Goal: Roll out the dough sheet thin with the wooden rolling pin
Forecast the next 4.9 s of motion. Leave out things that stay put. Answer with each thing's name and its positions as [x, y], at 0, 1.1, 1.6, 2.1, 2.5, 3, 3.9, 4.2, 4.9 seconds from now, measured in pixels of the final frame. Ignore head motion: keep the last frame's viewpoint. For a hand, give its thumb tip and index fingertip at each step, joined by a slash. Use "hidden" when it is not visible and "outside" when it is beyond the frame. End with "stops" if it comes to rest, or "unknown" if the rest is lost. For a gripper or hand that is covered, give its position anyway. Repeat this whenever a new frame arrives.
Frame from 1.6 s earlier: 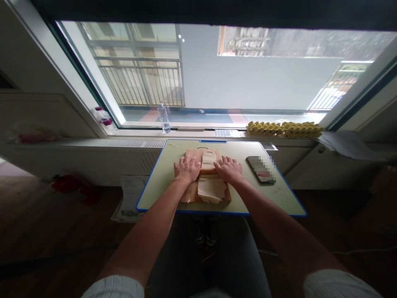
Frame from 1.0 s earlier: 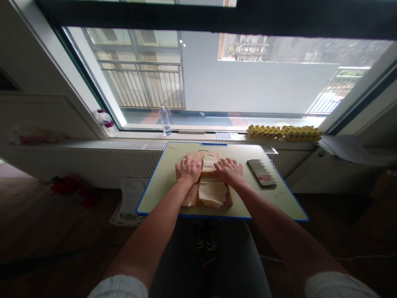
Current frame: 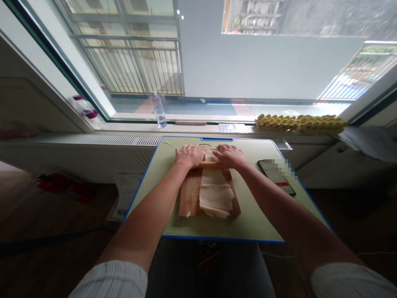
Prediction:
wooden rolling pin: [210, 165] [213, 181] [212, 184] [211, 179] [211, 172] [211, 174] [212, 174] [212, 170] [212, 167]
left hand: [204, 151]/[198, 145] [196, 184]/[198, 179] [201, 175]/[197, 167] [199, 167]/[197, 159] [200, 159]/[196, 151] [200, 162]/[197, 154] [201, 161]/[200, 154] [204, 156]/[201, 149] [203, 150]/[200, 148]
right hand: [214, 151]/[217, 148] [231, 187]/[228, 180] [224, 176]/[225, 167] [222, 166]/[226, 157] [218, 156]/[224, 150] [220, 162]/[226, 153] [222, 164]/[226, 155] [219, 156]/[225, 150] [220, 150]/[226, 146]

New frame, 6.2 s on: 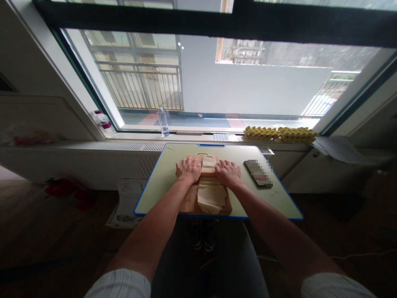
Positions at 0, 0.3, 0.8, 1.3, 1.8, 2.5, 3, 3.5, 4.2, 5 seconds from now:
wooden rolling pin: [208, 175] [207, 169] [208, 166] [207, 169] [208, 175] [207, 169] [207, 166] [208, 167] [208, 175] [208, 172]
left hand: [200, 164]/[198, 161] [200, 158]/[198, 155] [200, 152]/[197, 151] [201, 158]/[198, 156] [201, 167]/[197, 163] [202, 156]/[198, 153] [201, 151]/[197, 149] [202, 154]/[198, 152] [201, 167]/[198, 163] [201, 161]/[198, 158]
right hand: [217, 166]/[219, 161] [214, 159]/[219, 154] [212, 152]/[218, 150] [214, 159]/[219, 155] [217, 168]/[221, 165] [213, 157]/[219, 153] [213, 151]/[219, 149] [213, 155]/[220, 153] [217, 169]/[221, 165] [216, 163]/[219, 158]

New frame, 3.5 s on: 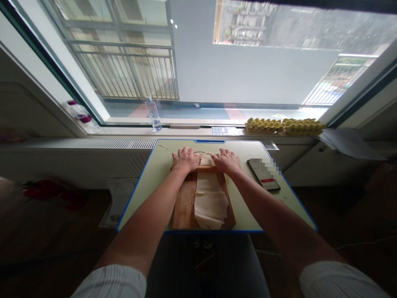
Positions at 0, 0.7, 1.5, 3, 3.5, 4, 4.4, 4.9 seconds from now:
wooden rolling pin: [206, 168] [207, 179] [206, 175] [205, 167] [206, 176] [206, 177] [205, 169] [204, 165]
left hand: [199, 153]/[195, 150] [198, 169]/[194, 164] [198, 162]/[195, 158] [197, 153]/[193, 151] [197, 166]/[194, 162] [198, 169]/[194, 165] [198, 159]/[194, 155] [196, 149]/[192, 147]
right hand: [212, 154]/[219, 150] [217, 172]/[221, 166] [216, 164]/[219, 157] [212, 154]/[217, 149] [216, 168]/[220, 163] [215, 171]/[220, 168] [213, 162]/[217, 156] [208, 150]/[216, 145]

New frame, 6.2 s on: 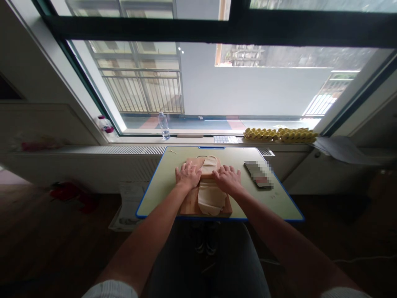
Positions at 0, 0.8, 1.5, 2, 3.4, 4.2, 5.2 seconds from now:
wooden rolling pin: [208, 176] [207, 175] [213, 154] [216, 157] [223, 178] [211, 190] [211, 185]
wooden cutting board: [205, 185] [205, 185] [205, 185] [206, 187] [207, 201] stops
pale dough sheet: [211, 186] [211, 186] [211, 186] [212, 188] [213, 202] stops
left hand: [200, 170]/[198, 166] [199, 178]/[201, 173] [198, 159]/[196, 156] [203, 164]/[201, 160] [205, 198]/[202, 186] [202, 178]/[199, 172] [204, 173]/[201, 166]
right hand: [214, 171]/[218, 170] [214, 179]/[213, 174] [221, 164]/[221, 166] [221, 167]/[222, 168] [232, 192]/[234, 193] [222, 192]/[221, 188] [219, 171]/[222, 167]

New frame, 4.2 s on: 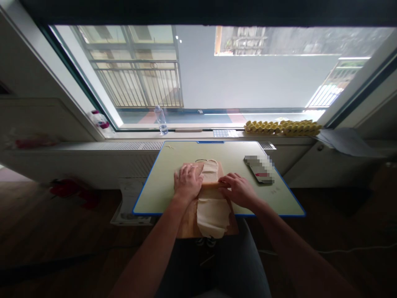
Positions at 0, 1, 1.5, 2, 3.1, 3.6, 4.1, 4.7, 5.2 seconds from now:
wooden rolling pin: [210, 185] [210, 180] [209, 176] [210, 184] [209, 177] [209, 174] [210, 179] [209, 177] [207, 172]
left hand: [200, 173]/[197, 167] [202, 168]/[199, 161] [201, 160]/[198, 158] [201, 174]/[198, 167] [201, 163]/[197, 159] [199, 158]/[196, 158] [202, 168]/[200, 166] [201, 168]/[198, 164] [202, 159]/[198, 156]
right hand: [220, 187]/[220, 183] [218, 166]/[220, 162] [218, 159]/[220, 159] [222, 176]/[224, 167] [219, 161]/[221, 158] [217, 154]/[219, 154] [221, 172]/[223, 167] [217, 167]/[219, 162] [213, 159]/[217, 154]

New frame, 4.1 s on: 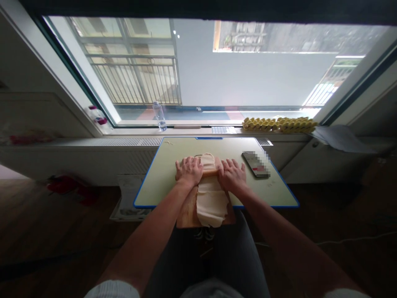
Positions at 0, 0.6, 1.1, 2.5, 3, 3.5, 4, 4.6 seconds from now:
wooden rolling pin: [209, 174] [208, 172] [206, 167] [206, 175] [207, 166] [206, 173] [206, 183] [207, 182]
left hand: [201, 163]/[199, 161] [200, 162]/[197, 160] [201, 155]/[197, 152] [200, 165]/[197, 159] [202, 153]/[199, 149] [199, 174]/[200, 168] [197, 185]/[198, 180] [201, 185]/[202, 182]
right hand: [220, 167]/[222, 162] [216, 162]/[218, 157] [212, 155]/[217, 149] [213, 169]/[218, 163] [209, 155]/[215, 150] [212, 176]/[214, 172] [215, 185]/[217, 183] [216, 184]/[217, 183]

